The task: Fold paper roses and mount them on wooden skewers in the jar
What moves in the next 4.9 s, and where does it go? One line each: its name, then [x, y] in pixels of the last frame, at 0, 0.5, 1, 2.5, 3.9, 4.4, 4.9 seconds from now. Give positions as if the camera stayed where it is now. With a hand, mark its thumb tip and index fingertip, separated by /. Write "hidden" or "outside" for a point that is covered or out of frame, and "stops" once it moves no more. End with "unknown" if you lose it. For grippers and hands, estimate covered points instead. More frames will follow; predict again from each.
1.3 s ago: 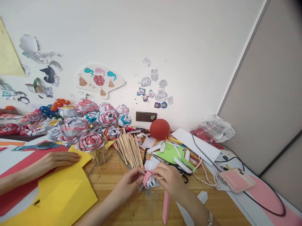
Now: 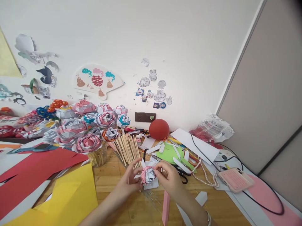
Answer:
left hand: [145, 186]/[142, 160] [147, 191]/[147, 174] [146, 192]/[146, 174] [148, 193]/[147, 175] [141, 175]/[146, 167] [146, 174]/[148, 175] [146, 176]/[147, 175]

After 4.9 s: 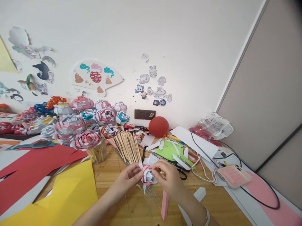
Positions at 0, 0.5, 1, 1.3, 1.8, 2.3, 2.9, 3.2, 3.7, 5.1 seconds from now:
wooden skewer: hidden [170, 177] [170, 177] [170, 176] [169, 176] [161, 167] [170, 178] [169, 177] [167, 172] [163, 172]
right hand: [155, 170]/[152, 173] [156, 171]/[155, 175] [155, 172]/[152, 173] [155, 172]/[154, 173] [154, 173]/[153, 176] [152, 172]/[157, 169] [155, 174]/[152, 175] [154, 174]/[152, 174] [158, 168]/[155, 169] [149, 179]/[149, 177]

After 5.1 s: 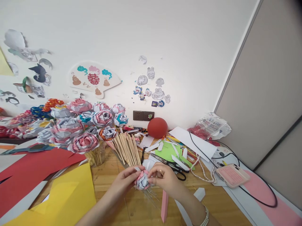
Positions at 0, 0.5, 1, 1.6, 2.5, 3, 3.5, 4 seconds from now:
wooden skewer: [161, 173] [161, 173] [159, 179] [160, 173] [166, 180] [166, 180] [159, 180] [168, 179]
right hand: [148, 181]/[148, 179] [149, 177]/[148, 177] [151, 173]/[149, 176] [148, 176]/[148, 179] [151, 173]/[151, 177] [151, 173]/[150, 176] [152, 171]/[151, 176] [152, 175]/[151, 177]

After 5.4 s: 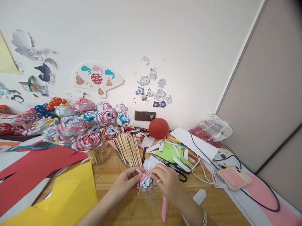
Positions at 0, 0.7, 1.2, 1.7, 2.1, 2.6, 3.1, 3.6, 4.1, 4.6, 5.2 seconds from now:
pink and white paper rose: [146, 181] [142, 179] [142, 178] [142, 184] [141, 183] [141, 183] [142, 184] [140, 180] [142, 181] [139, 177] [146, 178]
wooden skewer: [160, 181] [158, 187] [158, 185] [165, 183] [158, 186] [158, 185] [159, 184] [159, 188] [159, 191] [160, 195] [160, 180]
left hand: [147, 174]/[147, 175] [143, 169]/[143, 175] [142, 169]/[142, 173] [143, 172]/[144, 179] [143, 171]/[143, 177] [144, 171]/[142, 178] [144, 170]/[142, 178] [142, 169]/[141, 175] [143, 171]/[142, 176] [141, 168]/[140, 172] [144, 168]/[142, 175]
right hand: [152, 174]/[151, 178] [149, 181]/[148, 182] [149, 181]/[149, 182] [148, 183]/[151, 185] [147, 184]/[147, 186] [148, 187]/[148, 188] [149, 188]/[149, 189] [147, 187]/[145, 185] [148, 186]/[150, 192] [148, 187]/[143, 184] [151, 175]/[151, 177]

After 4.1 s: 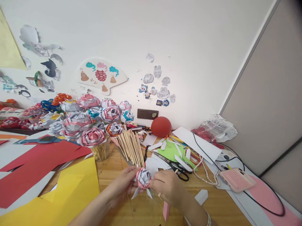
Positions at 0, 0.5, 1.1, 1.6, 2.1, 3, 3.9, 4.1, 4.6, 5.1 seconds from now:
pink and white paper rose: [144, 178] [142, 174] [148, 175] [148, 171] [148, 169] stops
wooden skewer: [162, 189] [162, 193] [162, 178] [162, 178] [160, 179] [160, 180] [161, 173] [161, 173] [161, 173] [167, 184]
left hand: [146, 168]/[144, 173] [143, 165]/[143, 169] [147, 166]/[144, 172] [147, 167]/[139, 173] [149, 171]/[139, 176] [149, 177]/[143, 177] [150, 178]/[143, 175] [149, 178]/[144, 176] [149, 177]/[143, 176] [148, 174]/[142, 172]
right hand: [151, 184]/[152, 189] [150, 184]/[146, 182] [154, 173]/[153, 175] [155, 170]/[154, 174] [155, 172]/[154, 175] [156, 172]/[154, 179] [153, 171]/[152, 174] [152, 173]/[152, 174] [151, 174]/[152, 174] [152, 175]/[149, 173]

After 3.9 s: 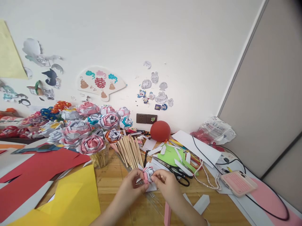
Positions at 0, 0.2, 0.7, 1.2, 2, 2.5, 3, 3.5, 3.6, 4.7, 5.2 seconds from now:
wooden skewer: [161, 178] [161, 178] [161, 178] [167, 190] [172, 183] [165, 184] [164, 185] [164, 181] [164, 181] [162, 185] [160, 190]

